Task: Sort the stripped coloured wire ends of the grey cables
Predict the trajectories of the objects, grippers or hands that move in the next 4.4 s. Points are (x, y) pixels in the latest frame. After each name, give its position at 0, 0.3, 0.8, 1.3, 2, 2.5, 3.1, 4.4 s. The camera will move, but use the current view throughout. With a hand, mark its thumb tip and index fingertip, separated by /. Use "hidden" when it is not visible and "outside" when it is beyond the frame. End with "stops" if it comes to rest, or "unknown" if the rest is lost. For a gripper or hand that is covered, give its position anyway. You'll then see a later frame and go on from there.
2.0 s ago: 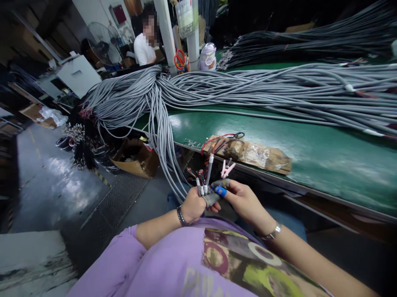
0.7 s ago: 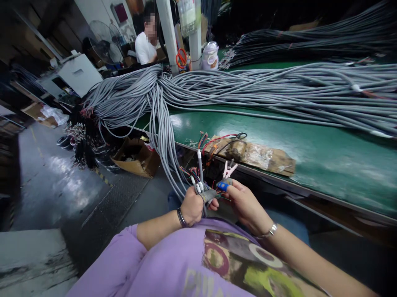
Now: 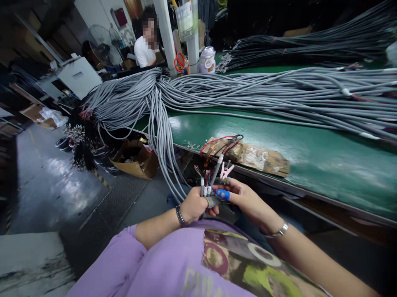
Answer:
bunch of grey cables with stripped ends: (206, 191) (206, 191) (205, 180) (208, 176) (204, 183) (207, 180) (205, 186) (201, 185)
left hand: (225, 199)/(220, 204) (225, 199)/(218, 206) (225, 192)/(218, 196) (227, 186)/(222, 188) (225, 188)/(218, 192) (228, 184)/(222, 191) (226, 190)/(219, 196) (221, 187)/(215, 193)
right hand: (216, 192)/(215, 183) (214, 192)/(217, 184) (235, 162)/(227, 173) (230, 158)/(218, 170) (230, 162)/(220, 168) (230, 162)/(217, 173) (232, 162)/(222, 169) (236, 163)/(224, 170)

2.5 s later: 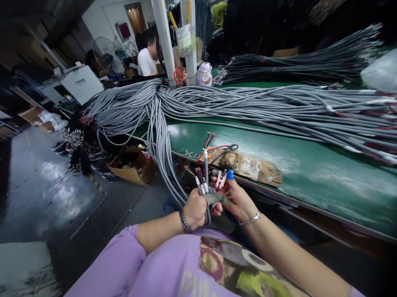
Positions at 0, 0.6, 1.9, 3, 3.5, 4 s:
bunch of grey cables with stripped ends: (203, 188) (201, 194) (198, 193) (204, 185) (202, 198) (203, 198)
left hand: (223, 193)/(218, 199) (221, 199)/(215, 204) (216, 196)/(212, 201) (220, 196)/(216, 197) (220, 205)/(213, 213) (221, 205)/(214, 211)
right hand: (226, 171)/(213, 181) (227, 171)/(218, 178) (231, 172)/(220, 178) (230, 171)/(216, 178) (221, 201)/(223, 205) (223, 192)/(221, 200)

